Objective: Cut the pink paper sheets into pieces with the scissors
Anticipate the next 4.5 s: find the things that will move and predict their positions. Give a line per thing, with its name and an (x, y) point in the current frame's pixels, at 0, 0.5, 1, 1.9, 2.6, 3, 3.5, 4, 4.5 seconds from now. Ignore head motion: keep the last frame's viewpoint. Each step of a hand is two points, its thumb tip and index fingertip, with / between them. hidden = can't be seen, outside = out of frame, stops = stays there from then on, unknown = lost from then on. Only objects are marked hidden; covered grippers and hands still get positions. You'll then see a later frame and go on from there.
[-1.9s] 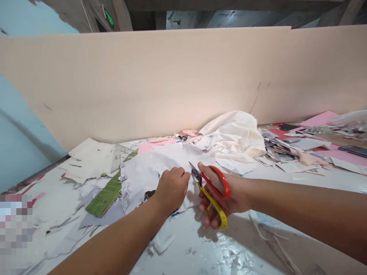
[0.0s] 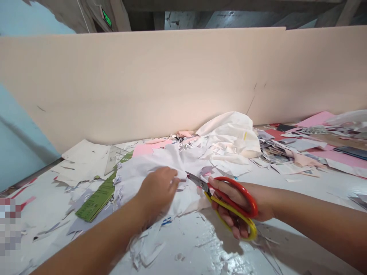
red and yellow handled scissors: (222, 200) (224, 197) (243, 158) (189, 142) (194, 154) (201, 146) (215, 134) (231, 128) (174, 149)
small pink paper sheet: hidden hidden hidden hidden hidden (198, 159) (205, 147) (222, 143) (166, 179)
frayed white fabric sheet: (158, 167) (166, 167) (173, 169) (159, 170) (158, 170) (159, 169) (159, 168) (158, 168) (145, 159)
left hand: (175, 177)/(176, 177) (153, 166)/(154, 159) (166, 178)/(168, 163) (135, 175)/(139, 166) (149, 174)/(150, 167) (144, 168)/(146, 166) (144, 168)/(146, 167) (141, 165)/(141, 163) (164, 187)/(167, 177)
right hand: (210, 176)/(214, 207) (209, 173)/(216, 208) (234, 174)/(242, 174) (191, 146)/(191, 141) (199, 164)/(197, 154) (201, 154)/(202, 148) (217, 143)/(215, 137) (234, 137)/(230, 133) (178, 161)/(176, 152)

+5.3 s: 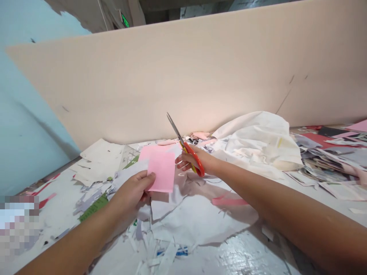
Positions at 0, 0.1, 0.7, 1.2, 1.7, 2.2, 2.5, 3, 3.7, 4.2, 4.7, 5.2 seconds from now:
red and yellow handled scissors: (187, 150) (187, 155) (178, 169) (179, 169) (190, 173) (222, 203) (243, 206) (252, 226) (261, 240) outside (272, 273) (255, 261)
small pink paper sheet: (162, 172) (163, 176) (166, 193) (166, 195) (168, 195) (164, 190) (165, 188) (168, 197) (169, 184) (168, 187) (167, 188) (180, 203)
left hand: (157, 174)/(159, 181) (159, 177)/(159, 184) (153, 180)/(156, 177) (159, 188)/(160, 177) (157, 186)/(160, 176) (187, 228)/(191, 210) (185, 205)/(187, 203) (157, 194)/(164, 181) (188, 205)/(190, 205) (190, 202)/(189, 207) (188, 198)/(189, 205) (180, 193)/(184, 195)
right hand: (178, 161)/(182, 157) (175, 167)/(181, 161) (175, 183)/(177, 172) (175, 175)/(182, 171) (191, 184)/(194, 174) (215, 221)/(216, 210) (229, 207)/(243, 217) (231, 207)/(248, 235) (240, 218)/(245, 253) (244, 228)/outside (228, 224)/outside (218, 214)/outside

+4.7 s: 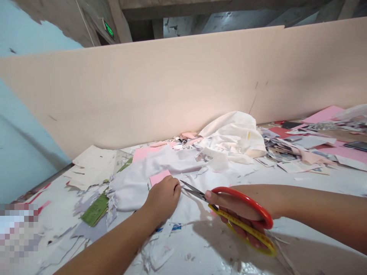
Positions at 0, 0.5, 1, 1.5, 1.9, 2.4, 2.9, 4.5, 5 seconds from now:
red and yellow handled scissors: (228, 211) (222, 211) (220, 210) (220, 211) (219, 212) (219, 212) (219, 211) (152, 209) (150, 212)
small pink paper sheet: (161, 179) (172, 188) (169, 186) (166, 185) (164, 185) (162, 184) (167, 181) (150, 184) (150, 184)
frayed white fabric sheet: (148, 168) (148, 168) (148, 168) (148, 168) (148, 168) (159, 163) (145, 171) (150, 166) (149, 167)
left hand: (178, 184)/(179, 190) (172, 180)/(175, 183) (166, 186)/(172, 177) (156, 175)/(163, 173) (160, 174)/(165, 174) (144, 166)/(151, 163) (166, 184)/(165, 178) (137, 194)/(133, 193) (136, 195)/(132, 195)
right hand: (204, 190)/(237, 222) (199, 187)/(216, 224) (199, 186)/(217, 223) (198, 186)/(217, 223) (198, 188)/(215, 223) (197, 189)/(215, 224) (197, 187)/(215, 224) (150, 185)/(142, 216) (148, 187)/(141, 211)

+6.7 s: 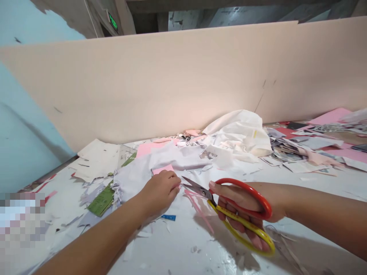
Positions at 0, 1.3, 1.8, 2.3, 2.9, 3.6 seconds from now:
red and yellow handled scissors: (229, 208) (228, 211) (226, 215) (211, 216) (209, 216) (205, 212)
small pink paper sheet: (163, 170) (169, 181) (172, 183) (163, 173) stops
left hand: (179, 186)/(182, 190) (162, 175)/(165, 170) (167, 181)/(172, 181) (180, 186)/(176, 192) stops
right hand: (208, 178)/(226, 222) (207, 182)/(226, 224) (204, 185)/(220, 228) (197, 185)/(206, 233) (196, 185)/(205, 226) (194, 182)/(198, 219)

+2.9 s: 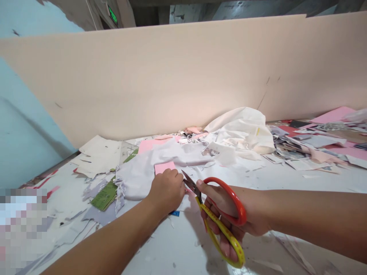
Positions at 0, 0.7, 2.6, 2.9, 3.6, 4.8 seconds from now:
red and yellow handled scissors: (213, 211) (209, 208) (197, 198) (197, 198) (192, 184) (192, 187)
right hand: (200, 180)/(209, 220) (198, 178)/(202, 214) (188, 179)/(191, 200) (189, 172)/(190, 201) (183, 158)/(186, 187) (184, 168)/(188, 188)

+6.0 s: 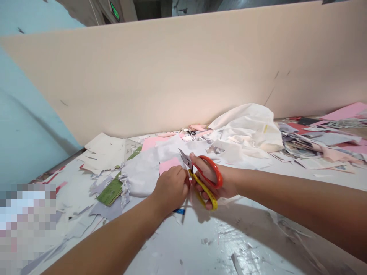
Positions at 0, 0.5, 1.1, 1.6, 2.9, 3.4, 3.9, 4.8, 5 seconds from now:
red and yellow handled scissors: (201, 177) (208, 176) (212, 174) (214, 173) (208, 175) (206, 177) (209, 175) (214, 154) (214, 154)
small pink paper sheet: (169, 166) (176, 175) (175, 174) (176, 174) (174, 164) (174, 165) (174, 165) (178, 174) (179, 173)
frayed white fabric sheet: (149, 164) (149, 164) (168, 152) (152, 163) stops
left hand: (185, 181)/(186, 184) (172, 172)/(173, 159) (161, 161)/(163, 161) (164, 167)/(168, 164) (191, 178)/(190, 174) (191, 178)/(190, 175) (191, 179)/(190, 173) (171, 172)/(175, 168) (172, 173)/(177, 171)
right hand: (191, 154)/(195, 181) (197, 155)/(201, 183) (200, 155)/(206, 183) (201, 155)/(213, 182) (197, 156)/(203, 182) (195, 162)/(199, 184) (199, 154)/(203, 184) (212, 157)/(221, 161) (214, 159)/(220, 161)

